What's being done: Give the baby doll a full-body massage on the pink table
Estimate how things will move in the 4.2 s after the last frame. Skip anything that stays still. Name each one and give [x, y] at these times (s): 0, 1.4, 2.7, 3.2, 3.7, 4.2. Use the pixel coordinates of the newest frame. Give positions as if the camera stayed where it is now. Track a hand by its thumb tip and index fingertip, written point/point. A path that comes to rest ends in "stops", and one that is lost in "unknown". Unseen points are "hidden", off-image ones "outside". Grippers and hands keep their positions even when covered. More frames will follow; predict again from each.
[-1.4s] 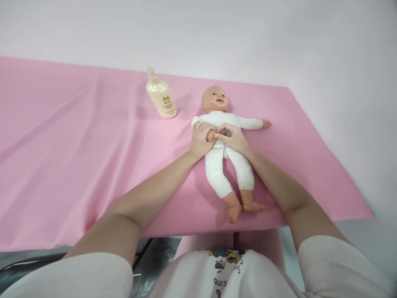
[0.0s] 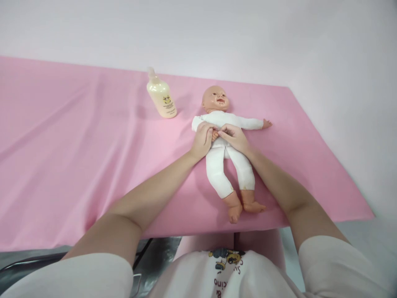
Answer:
left hand: [211, 128]/[217, 130] [220, 135]/[219, 133] [188, 114]/[188, 112] [176, 124]/[151, 111] [186, 135]/[177, 124] [215, 151]/[221, 144]
right hand: [217, 132]/[219, 136] [217, 132]/[221, 137] [219, 131]/[219, 136] [219, 130]/[220, 135] [223, 157]/[212, 144] [227, 151]/[218, 136]

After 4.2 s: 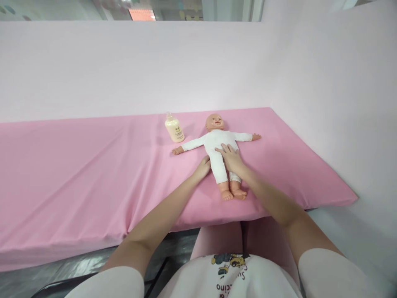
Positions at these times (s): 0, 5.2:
left hand: [214, 159]/[218, 155] [212, 171]/[224, 175]
right hand: [224, 159]/[216, 149] [235, 253]/[238, 254]

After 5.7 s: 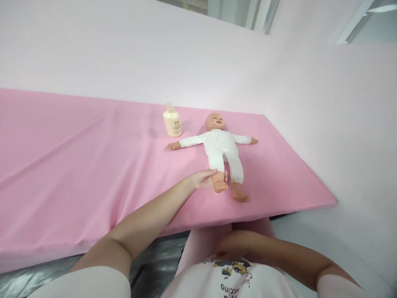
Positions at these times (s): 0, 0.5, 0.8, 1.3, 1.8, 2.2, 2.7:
left hand: [216, 169]/[225, 176] [218, 157]/[225, 166] [217, 158]/[226, 166] [222, 169]/[230, 177] [218, 162]/[231, 172] [221, 163]/[237, 174] [222, 165]/[235, 174]
right hand: [221, 268]/[226, 264] [215, 191]/[206, 179] [218, 200]/[213, 185] [236, 193]/[219, 187] [220, 198]/[215, 189] [223, 195]/[222, 194] [221, 198]/[219, 191]

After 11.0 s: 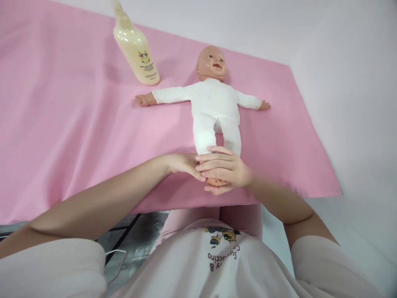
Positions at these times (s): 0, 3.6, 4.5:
right hand: [202, 191]/[201, 179] [200, 195]/[194, 174] [199, 192]/[184, 164]

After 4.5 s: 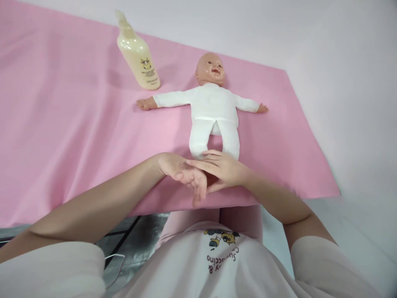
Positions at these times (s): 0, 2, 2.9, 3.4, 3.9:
left hand: [183, 182]/[199, 204] [203, 150]/[214, 148] [203, 141]/[222, 152] [203, 144]/[221, 158] [199, 143]/[218, 157]
right hand: [198, 194]/[183, 166] [201, 181]/[195, 166] [212, 183]/[216, 169] [218, 176]/[204, 166] [203, 173]/[204, 153]

